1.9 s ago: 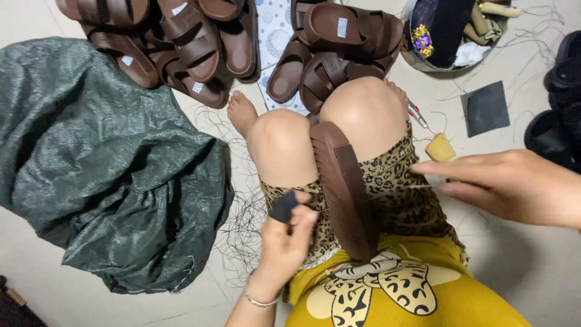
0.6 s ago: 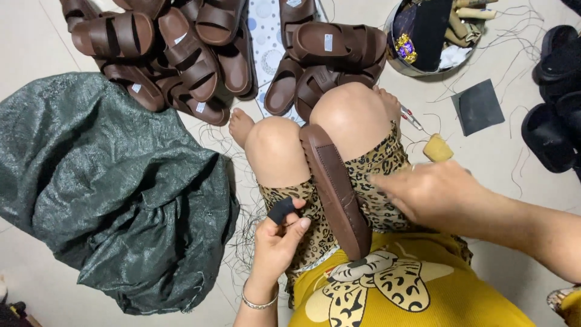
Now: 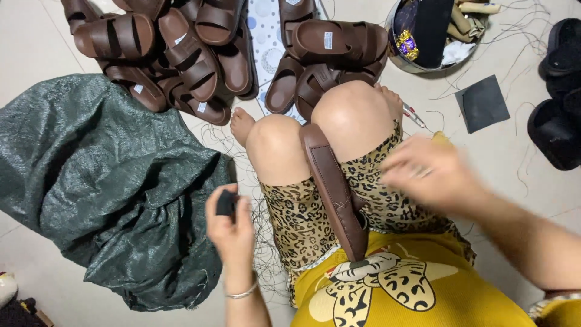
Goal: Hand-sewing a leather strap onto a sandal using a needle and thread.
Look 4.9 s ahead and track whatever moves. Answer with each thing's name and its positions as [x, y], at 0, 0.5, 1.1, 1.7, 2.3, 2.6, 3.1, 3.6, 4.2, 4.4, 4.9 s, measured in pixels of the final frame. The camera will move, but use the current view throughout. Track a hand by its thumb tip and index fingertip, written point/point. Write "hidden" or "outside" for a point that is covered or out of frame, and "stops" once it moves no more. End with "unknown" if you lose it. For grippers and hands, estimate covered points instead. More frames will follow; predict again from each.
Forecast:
sewing awl with hooked needle: [418, 173] [374, 199] [374, 201] [381, 213] [444, 186] [406, 197] [372, 194] [395, 170] [363, 208] [435, 155] [352, 187]
dark sewing thread: [345, 199] [342, 203] [341, 205] [347, 215] [353, 202] [351, 201] [339, 200] [348, 197] [342, 206] [339, 209] hidden
left hand: [244, 200]/[233, 188] [279, 205]/[274, 196] [300, 209]/[301, 197] [309, 216]/[306, 204] [229, 213]/[221, 199] [254, 210]/[246, 194] [235, 206]/[216, 191] [323, 215]/[312, 200] [289, 223]/[284, 206] [283, 223]/[279, 210] [262, 229]/[250, 208]
right hand: [395, 170]/[394, 159] [372, 209]/[353, 197] [374, 207]/[366, 199] [369, 225]/[362, 218] [418, 224]/[405, 196] [382, 212]/[390, 219] [355, 206]/[356, 202] [378, 179]/[374, 184] [346, 215]/[351, 212] [404, 184]/[405, 189] [343, 208]/[331, 196]

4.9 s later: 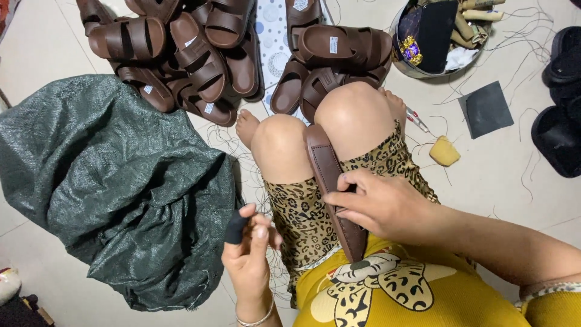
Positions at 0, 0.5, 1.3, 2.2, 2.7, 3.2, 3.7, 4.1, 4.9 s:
sewing awl with hooked needle: [354, 189] [349, 202] [365, 202] [370, 197] [365, 206] [430, 181] [437, 185] [404, 201] [438, 158]
dark sewing thread: hidden hidden [346, 209] [343, 209] [350, 206] [356, 203] [344, 200] [346, 198] [349, 196]
left hand: [265, 228]/[254, 207] [269, 220]/[257, 201] [272, 217]/[261, 200] [280, 216]/[271, 199] [284, 217]/[275, 200] [306, 225]/[306, 216] [252, 216]/[252, 212] [277, 217]/[276, 217] [308, 222]/[301, 217]
right hand: [345, 209]/[334, 197] [341, 212]/[339, 198] [355, 209]/[362, 212] [370, 203]/[347, 184] [354, 213]/[336, 192] [420, 195]/[401, 177] [412, 219]/[397, 185] [388, 212]/[373, 201] [428, 145]/[424, 122]

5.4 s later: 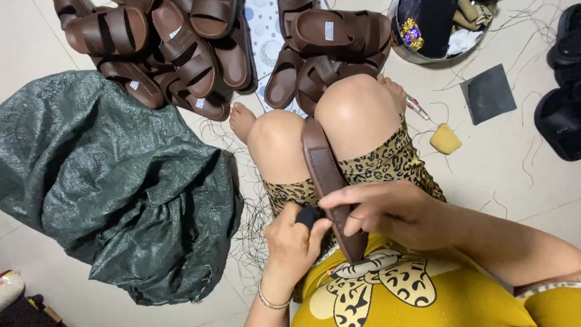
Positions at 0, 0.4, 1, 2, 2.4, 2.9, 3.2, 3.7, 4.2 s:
sewing awl with hooked needle: [377, 214] [446, 109] [374, 191] [354, 196] [417, 180] [370, 203] [538, 56] [380, 206] [402, 164]
dark sewing thread: hidden hidden hidden [316, 202] [330, 200] [346, 196] [348, 197] [351, 198] [354, 111]
left hand: [327, 218]/[311, 223] [283, 236]/[296, 229] [337, 226]/[307, 167] [313, 216]/[316, 215] [296, 208]/[281, 188] [290, 209]/[284, 193] [229, 209]/[222, 198] [328, 233]/[332, 217] [320, 246]/[316, 259]
right hand: [365, 222]/[357, 229] [423, 125]/[417, 96] [384, 212]/[344, 195] [356, 202]/[344, 177] [410, 214]/[386, 189] [382, 201]/[363, 186] [505, 56]/[507, 58] [376, 213]/[369, 205] [383, 157]/[383, 161]

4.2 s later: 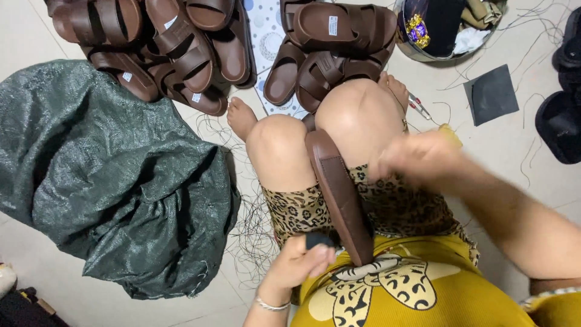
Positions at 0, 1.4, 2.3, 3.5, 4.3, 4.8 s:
sewing awl with hooked needle: [407, 168] [352, 191] [420, 208] [396, 177] [436, 113] [376, 184]
dark sewing thread: [358, 114] hidden [348, 195] [344, 187] hidden hidden
left hand: [322, 249]/[317, 262] [314, 211]/[306, 194] [285, 203]/[273, 180] [319, 222]/[313, 217] [304, 238]/[313, 237] [341, 220]/[307, 156]
right hand: [387, 161]/[387, 165] [354, 200]/[342, 178] [396, 237]/[401, 224] [377, 174]/[365, 151] [409, 122]/[406, 119] [384, 203]/[348, 188]

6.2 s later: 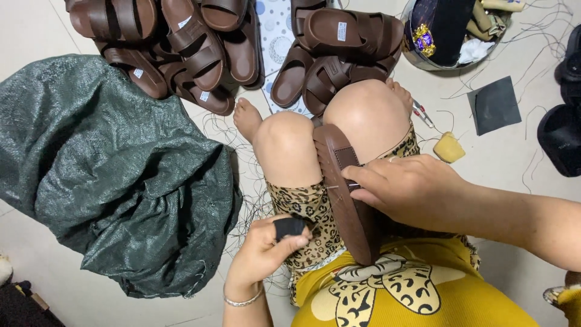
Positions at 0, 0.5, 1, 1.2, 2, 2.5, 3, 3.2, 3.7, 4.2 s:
sewing awl with hooked needle: [359, 184] [389, 180] [424, 205] [386, 198] [384, 190] [436, 145] [385, 192] [385, 206] [419, 138] [386, 185]
dark sewing thread: hidden hidden [360, 187] [354, 186] [355, 185] [376, 159] [391, 137] [388, 140] [372, 135] [381, 138]
left hand: [306, 238]/[305, 237] [332, 206]/[330, 188] [275, 199]/[265, 180] [277, 199]/[269, 182] [286, 200]/[284, 185] [265, 196]/[268, 184] [332, 226]/[323, 239] [332, 222]/[330, 191] [310, 228]/[308, 241] [341, 220]/[319, 156]
right hand: [358, 194]/[351, 173] [401, 188]/[366, 170] [393, 224]/[407, 228] [370, 220]/[366, 188] [379, 178]/[369, 166] [424, 116]/[419, 119] [377, 203]/[360, 172] [377, 214]/[372, 211] [390, 151]/[390, 149] [388, 208]/[358, 188]

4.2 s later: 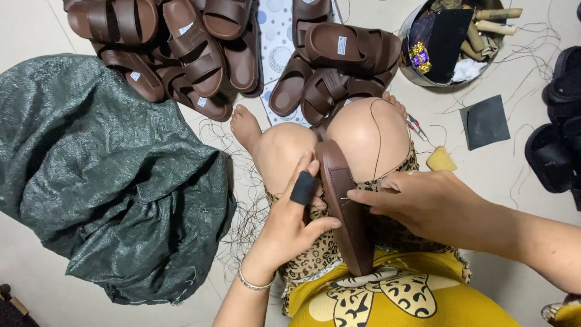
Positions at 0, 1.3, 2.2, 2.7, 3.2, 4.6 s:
sewing awl with hooked needle: [383, 192] [450, 181] [387, 190] [382, 190] hidden [383, 187]
dark sewing thread: [379, 145] [377, 141] [377, 142] [377, 149] hidden [401, 144]
left hand: [339, 225]/[318, 162] [308, 198]/[301, 181] [301, 200]/[304, 188] [271, 196]/[274, 187] [213, 204]/[204, 187] [340, 223]/[323, 160]
right hand: [384, 214]/[356, 194] [434, 194]/[407, 172] [379, 180]/[379, 178] [382, 176]/[401, 179] unknown

